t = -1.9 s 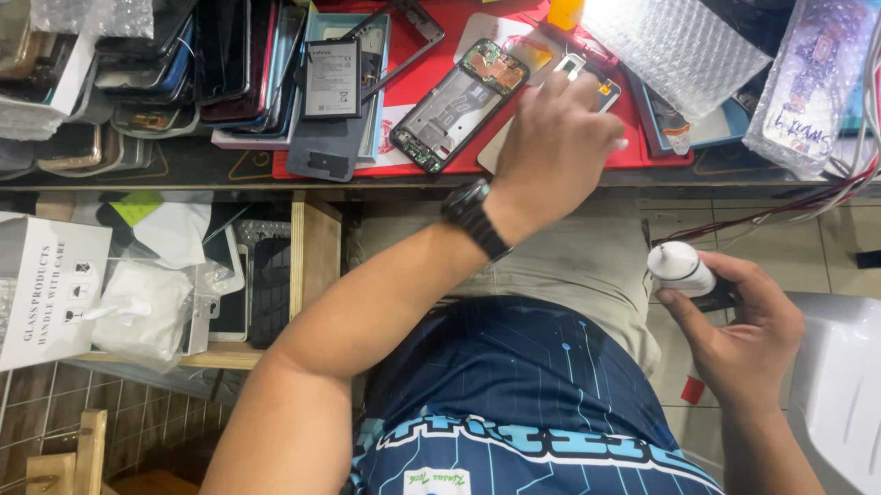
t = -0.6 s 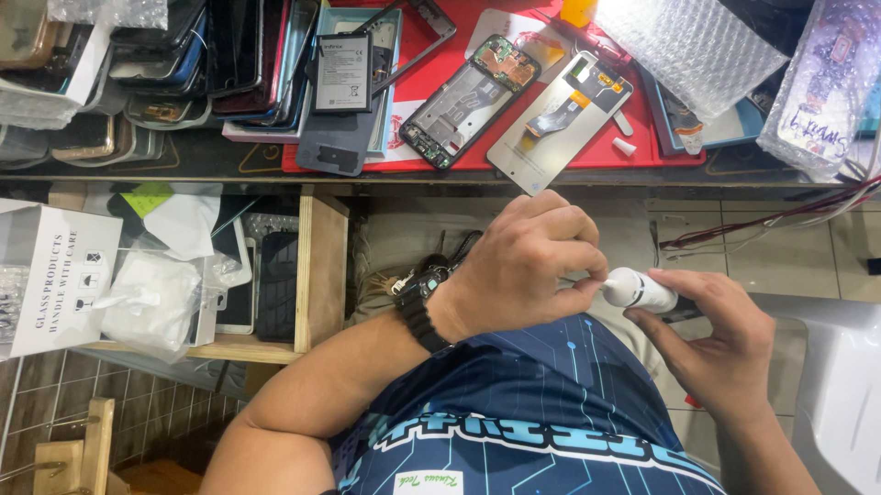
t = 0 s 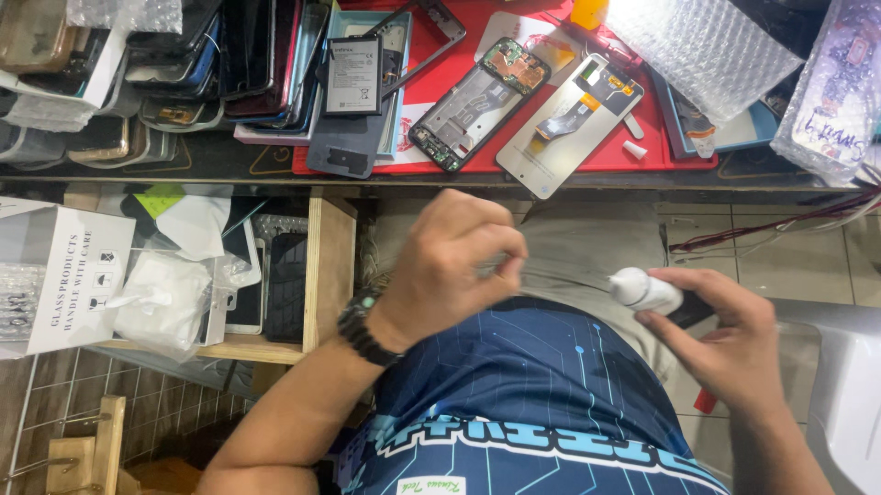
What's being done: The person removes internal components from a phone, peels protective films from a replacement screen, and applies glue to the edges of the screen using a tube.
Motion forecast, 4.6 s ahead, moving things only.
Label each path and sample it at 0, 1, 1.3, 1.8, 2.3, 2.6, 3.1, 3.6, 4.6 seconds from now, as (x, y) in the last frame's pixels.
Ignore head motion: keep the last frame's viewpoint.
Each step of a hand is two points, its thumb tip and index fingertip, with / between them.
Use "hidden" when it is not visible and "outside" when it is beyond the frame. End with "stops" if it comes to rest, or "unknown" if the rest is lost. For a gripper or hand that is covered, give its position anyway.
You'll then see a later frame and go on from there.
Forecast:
white and black glue tube: (661, 297) (680, 282) (675, 272) (658, 283) (616, 315) (567, 340) (559, 340) stops
black phone chassis: (479, 104) (479, 104) (479, 104) (482, 78) (493, 154) (511, 195) (515, 211) (520, 213) (523, 219)
left hand: (515, 262)/(510, 252) (493, 246)/(489, 234) (468, 177)/(457, 125) (491, 109)/(455, 43) (427, 166)/(509, 166) (432, 219)/(523, 209) (451, 241)/(517, 209) (453, 244)/(520, 213) (459, 250)/(522, 222)
right hand: (640, 315)/(652, 272) (677, 296)/(683, 258) (681, 288)/(677, 251) (659, 299)/(665, 260) (607, 337)/(622, 287) (566, 351)/(571, 314) (559, 355)/(559, 318) stops

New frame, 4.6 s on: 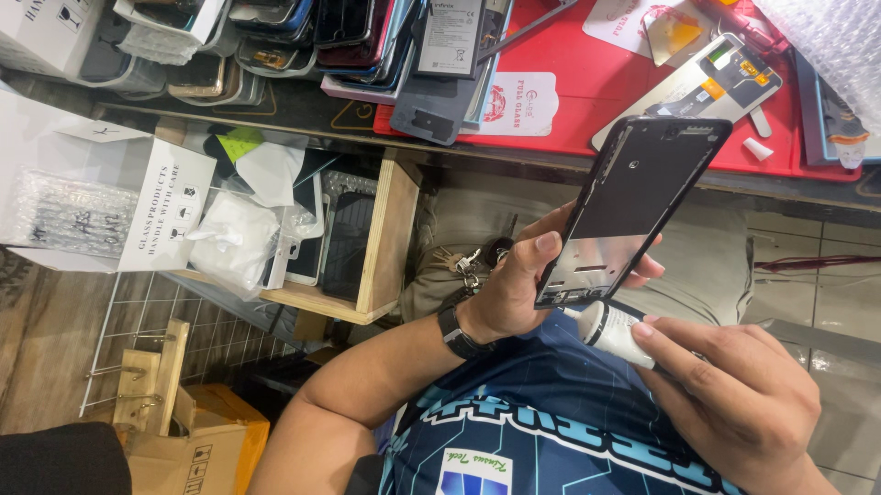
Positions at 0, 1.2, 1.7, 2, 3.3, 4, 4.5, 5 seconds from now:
left hand: (552, 233)/(623, 213) (548, 235)/(623, 214) (542, 235)/(618, 213) (546, 238)/(619, 214) (544, 240)/(614, 215) (540, 240)/(613, 216) (535, 237)/(608, 213) (532, 237)/(609, 212)

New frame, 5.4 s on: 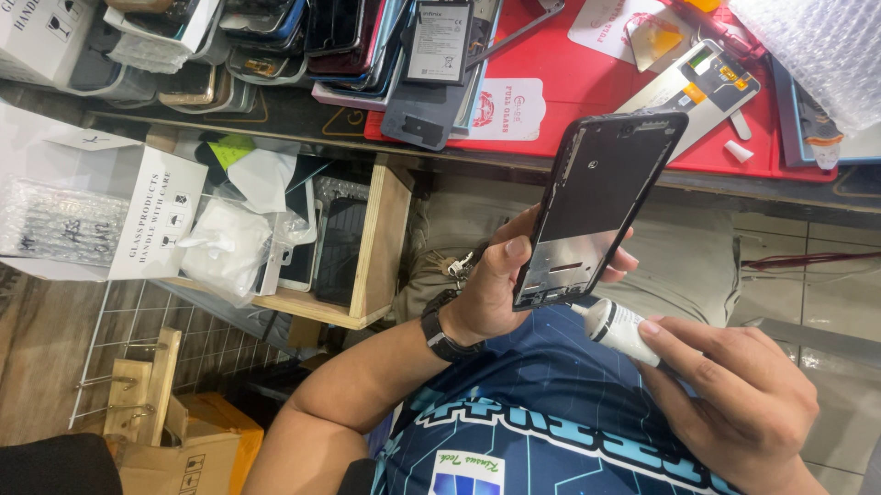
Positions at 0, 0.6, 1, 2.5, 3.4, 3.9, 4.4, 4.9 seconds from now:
white and black glue tube: (644, 340) (647, 340) (649, 340) (644, 342) (718, 364) (760, 314) (777, 295) (795, 298)
black phone chassis: (597, 209) (598, 210) (597, 209) (598, 209) (571, 177) (557, 67) (577, 60) (568, 71)
replacement phone screen with flex cable: (680, 98) (680, 98) (680, 98) (680, 98) (680, 98) (680, 98) (680, 98) (714, 93)
left hand: (520, 237)/(596, 214) (521, 238)/(597, 216) (517, 236)/(594, 214) (520, 234)/(597, 213) (506, 192)/(596, 189) (528, 43)/(562, 50) (598, 77)/outside (683, 160)/(695, 2)
right hand: (643, 358)/(652, 326) (644, 358)/(654, 325) (648, 359)/(659, 324) (642, 360)/(650, 327) (699, 374)/(731, 339) (792, 331)/(775, 310) (780, 321)/(781, 293) (806, 335)/(828, 293)

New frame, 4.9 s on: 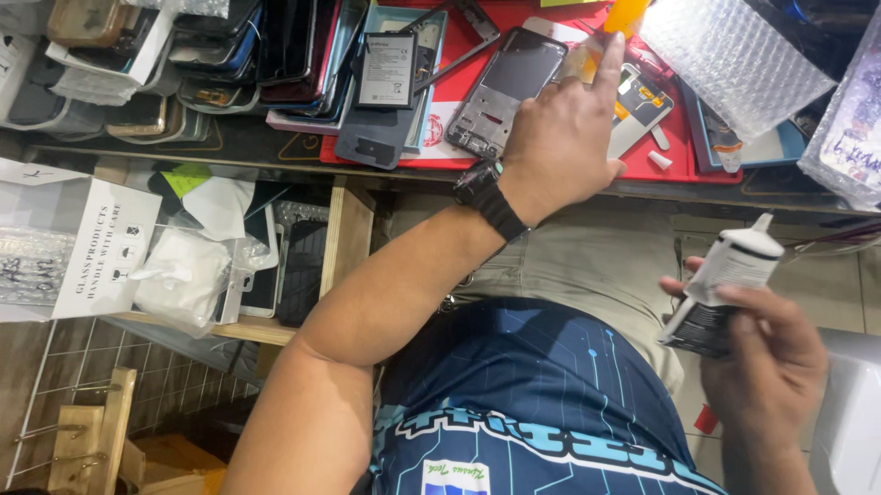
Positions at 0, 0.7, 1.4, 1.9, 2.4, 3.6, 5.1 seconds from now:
white and black glue tube: (720, 289) (868, 302) (801, 269) (799, 261) (794, 266) (799, 270) (821, 274)
replacement phone screen with flex cable: (626, 113) (610, 129) (551, 304) (563, 307) (566, 309) (576, 311) (591, 312)
left hand: (616, 171)/(610, 32) (627, 121)/(619, 89) (564, 280)/(577, 235) (575, 287)/(589, 245) (575, 292)/(590, 250) (584, 294)/(607, 244) (583, 291)/(597, 251)
right hand: (732, 321)/(746, 281) outside/(876, 309) (759, 283)/(796, 235) (750, 274)/(783, 224) (744, 274)/(776, 232) (747, 281)/(776, 242) (767, 281)/(799, 245)

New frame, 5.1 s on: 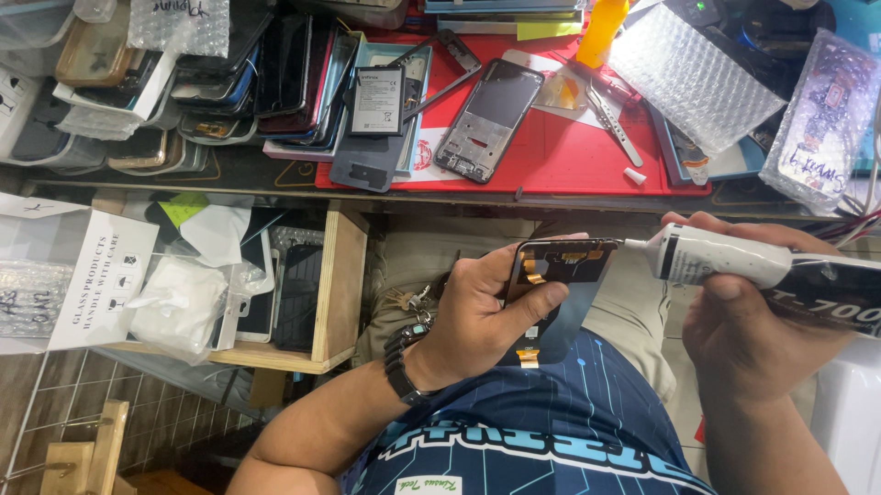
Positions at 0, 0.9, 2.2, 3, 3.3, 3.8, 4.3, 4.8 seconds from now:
white and black glue tube: (768, 267) (760, 271) (771, 278) (760, 292) (757, 294) (745, 299) (733, 313) (730, 325)
replacement phone screen with flex cable: (556, 302) (554, 304) (566, 308) (576, 302) (575, 302) (571, 296) (568, 289) (566, 285)
left hand: (560, 293)/(571, 256) (559, 297)/(570, 261) (559, 300)/(574, 264) (560, 293)/(571, 263) (558, 290)/(570, 262) (548, 283)/(560, 257) (541, 274)/(550, 250) (535, 268)/(543, 244)
right hand: (722, 275)/(749, 242) (708, 277)/(732, 244) (716, 282)/(735, 243) (698, 294)/(726, 253) (693, 296)/(726, 255) (685, 304)/(722, 265) (676, 311)/(706, 283) (674, 325)/(707, 294)

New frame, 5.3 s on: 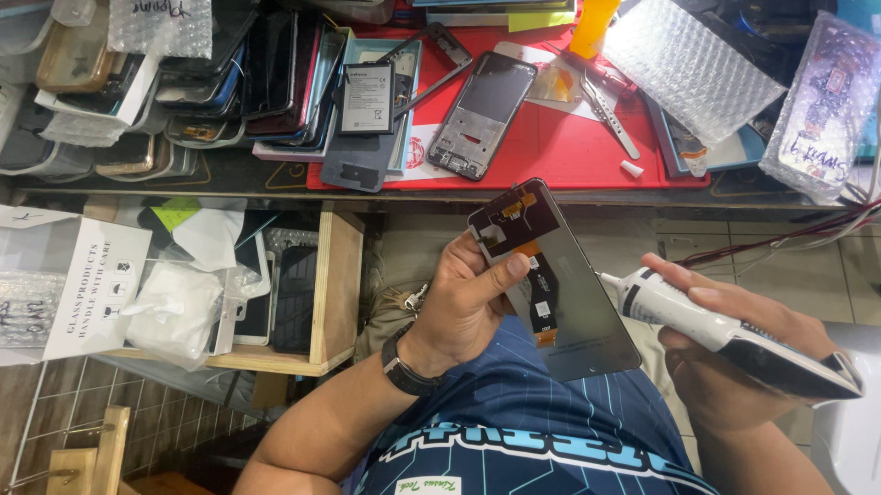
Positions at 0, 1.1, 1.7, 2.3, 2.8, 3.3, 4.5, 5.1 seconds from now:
white and black glue tube: (724, 330) (728, 348) (733, 360) (736, 372) (741, 381) (743, 386) (814, 348) (859, 264)
replacement phone screen with flex cable: (553, 279) (540, 265) (528, 257) (519, 253) (516, 251) (514, 249) (495, 230) (498, 234)
left hand: (521, 261)/(529, 237) (501, 241)/(510, 220) (487, 231)/(499, 214) (481, 229)/(490, 211) (478, 229)/(487, 209) (475, 227)/(485, 212) (442, 224)/(455, 200) (447, 229)/(454, 203)
right hand: (666, 328)/(701, 299) (667, 332)/(700, 310) (671, 339)/(710, 314) (669, 356)/(712, 328) (674, 362)/(724, 335) (673, 376)/(722, 336) (815, 385)/(809, 341) (863, 305)/(864, 282)

